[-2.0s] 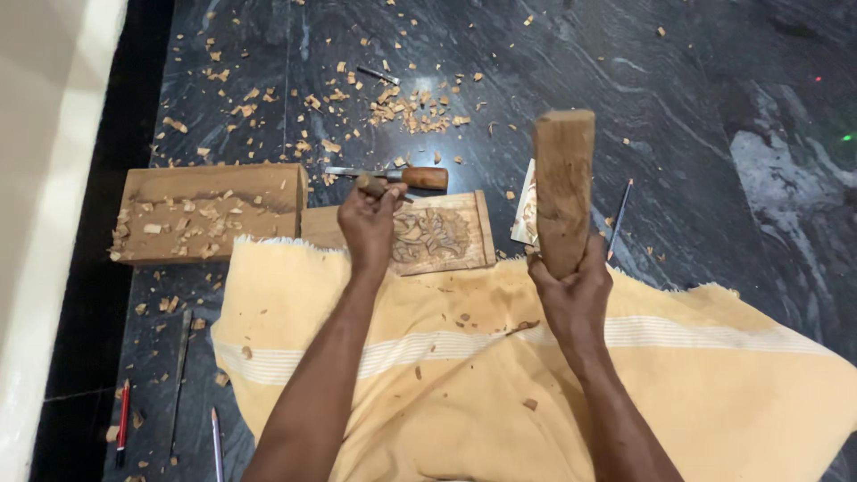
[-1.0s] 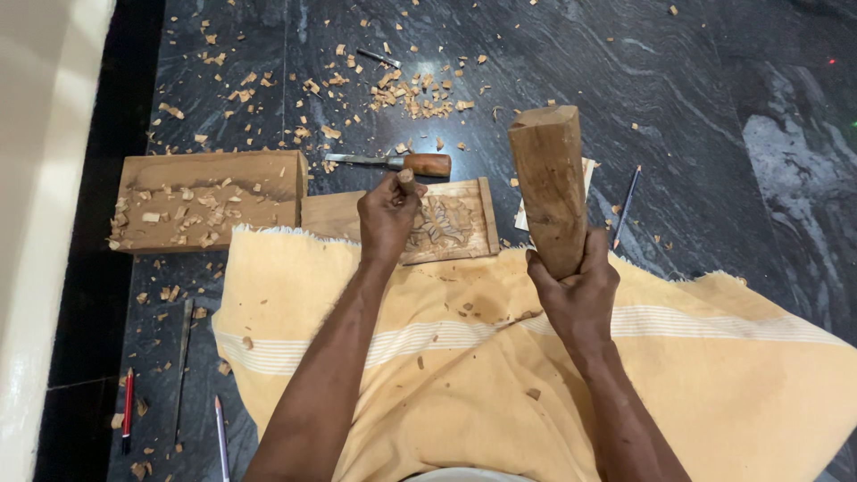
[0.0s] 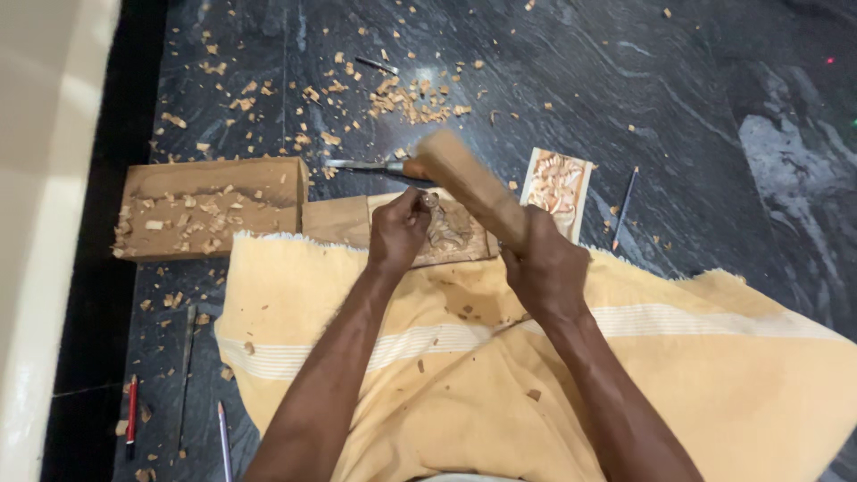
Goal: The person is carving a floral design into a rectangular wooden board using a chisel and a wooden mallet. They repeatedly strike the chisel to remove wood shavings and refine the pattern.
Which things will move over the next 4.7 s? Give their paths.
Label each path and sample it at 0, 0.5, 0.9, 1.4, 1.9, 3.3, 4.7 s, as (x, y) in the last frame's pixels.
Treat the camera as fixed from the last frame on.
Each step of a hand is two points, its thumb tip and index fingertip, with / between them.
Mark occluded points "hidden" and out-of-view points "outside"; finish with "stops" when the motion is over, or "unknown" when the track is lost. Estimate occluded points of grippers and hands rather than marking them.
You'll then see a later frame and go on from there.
wooden block mallet: (471, 187) (541, 193) (534, 196) (529, 197) (530, 200) (528, 196) (558, 151)
small wooden-handled carving chisel: (426, 204) (392, 188) (394, 197) (406, 189) (404, 178) (399, 190) (397, 186)
left hand: (426, 202)/(425, 196) (400, 189)/(391, 173) (400, 199)/(397, 173) (412, 196)/(422, 186) (411, 168)/(411, 166) (409, 179)/(407, 179) (408, 176)/(410, 180)
right hand: (507, 240)/(528, 212) (530, 255)/(564, 241) (527, 257)/(561, 236) (523, 260)/(556, 239) (523, 261)/(557, 240) (523, 259)/(557, 237) (541, 225)/(576, 208)

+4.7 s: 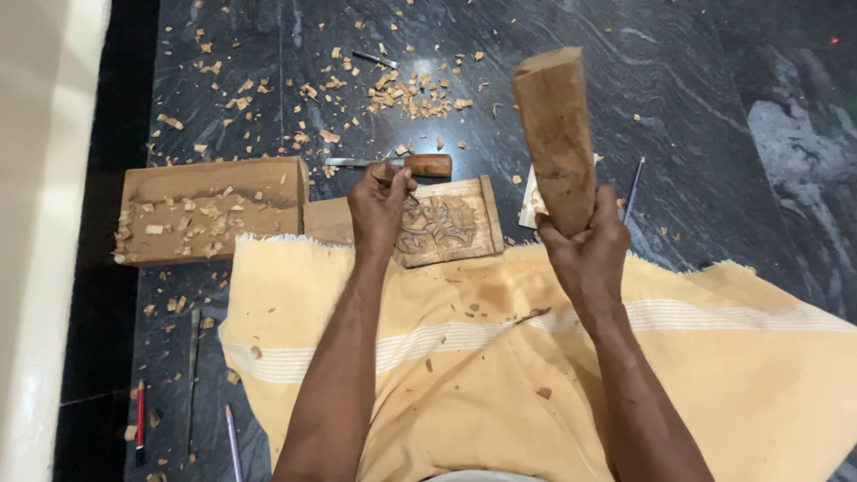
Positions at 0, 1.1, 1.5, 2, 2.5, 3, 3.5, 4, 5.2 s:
wooden block mallet: (557, 141) (508, 106) (497, 86) (445, 82) (514, 139) (449, 91) (462, 77) (516, 134) (465, 141)
left hand: (405, 170)/(406, 174) (414, 168)/(409, 177) (421, 173)/(416, 173) (424, 175)/(416, 175) (396, 165)/(396, 171) (420, 173)/(414, 175) (411, 167)/(405, 173) (394, 167)/(394, 165) (415, 178)/(413, 174)
right hand: (541, 216)/(577, 198) (505, 189)/(540, 161) (496, 177)/(529, 150) (483, 167)/(499, 136) (524, 213)/(556, 193) (489, 180)/(508, 152) (497, 164)/(528, 130) (514, 216)/(545, 189) (494, 215)/(517, 187)

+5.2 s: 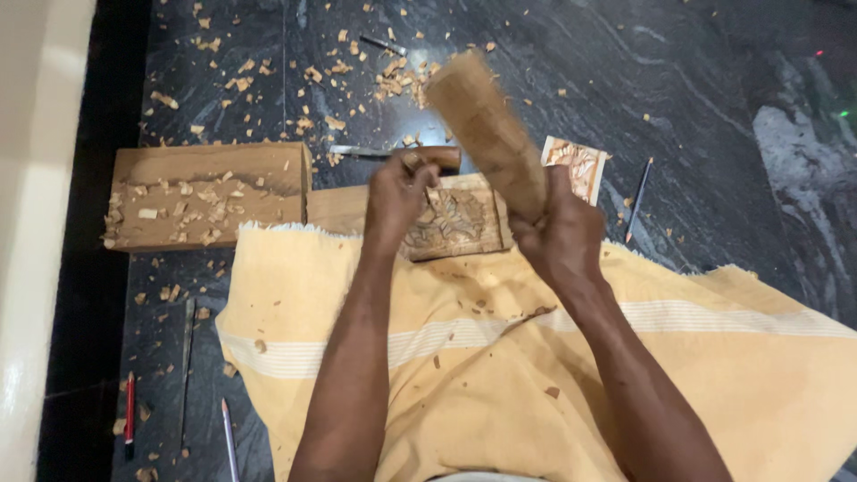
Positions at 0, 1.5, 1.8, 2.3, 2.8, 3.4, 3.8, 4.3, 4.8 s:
wooden block mallet: (489, 134) (461, 144) (574, 103) (611, 115) (473, 144) (610, 113) (588, 112) (527, 156) (519, 237)
small wooden-handled carving chisel: (414, 167) (431, 172) (401, 166) (417, 168) (433, 171) (427, 166) (436, 174) (400, 160) (387, 120)
left hand: (430, 169)/(428, 165) (444, 175)/(444, 159) (416, 158)/(418, 157) (431, 163)/(431, 165) (443, 172)/(443, 160) (439, 172)/(444, 163) (449, 182)/(453, 165) (406, 154)/(415, 158) (392, 106)/(386, 112)
right hand: (514, 211)/(540, 183) (517, 191)/(533, 163) (548, 197)/(590, 174) (565, 201)/(609, 174) (523, 201)/(544, 170) (558, 204)/(598, 172) (534, 204)/(567, 174) (541, 233)/(570, 205) (505, 292)/(510, 283)

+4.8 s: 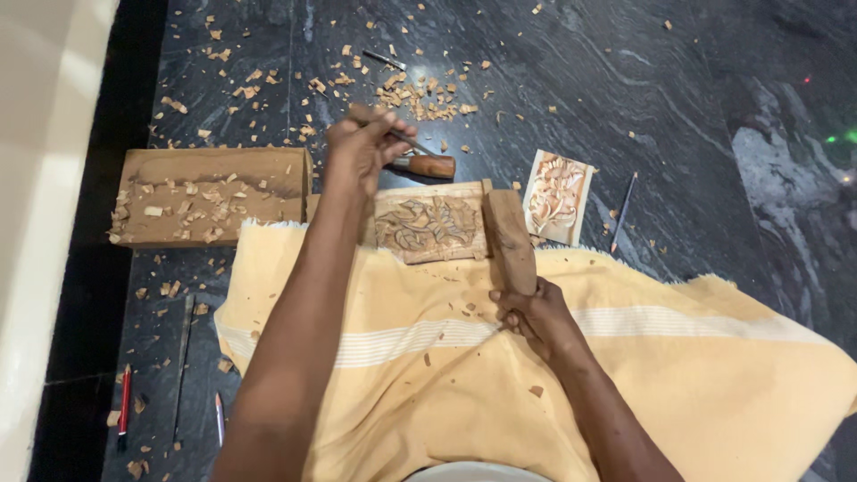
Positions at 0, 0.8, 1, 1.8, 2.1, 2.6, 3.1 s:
wooden block mallet: (512, 245) (508, 234) (509, 238) (516, 237) (557, 202) (481, 181) (616, 176)
small wooden-handled carving chisel: (387, 129) (408, 163) (408, 172) (415, 183) (419, 183) (434, 199) (412, 182)
left hand: (392, 115)/(386, 121) (418, 158)/(412, 154) (418, 173)/(412, 167) (426, 183)/(418, 181) (433, 184)/(427, 181) (434, 193)/(432, 186) (425, 187)/(422, 177)
right hand: (496, 298)/(502, 289) (493, 288)/(501, 281) (492, 290)/(501, 284) (500, 287)/(509, 280) (523, 261)/(548, 245) (505, 231)/(528, 209) (556, 241)/(589, 230)

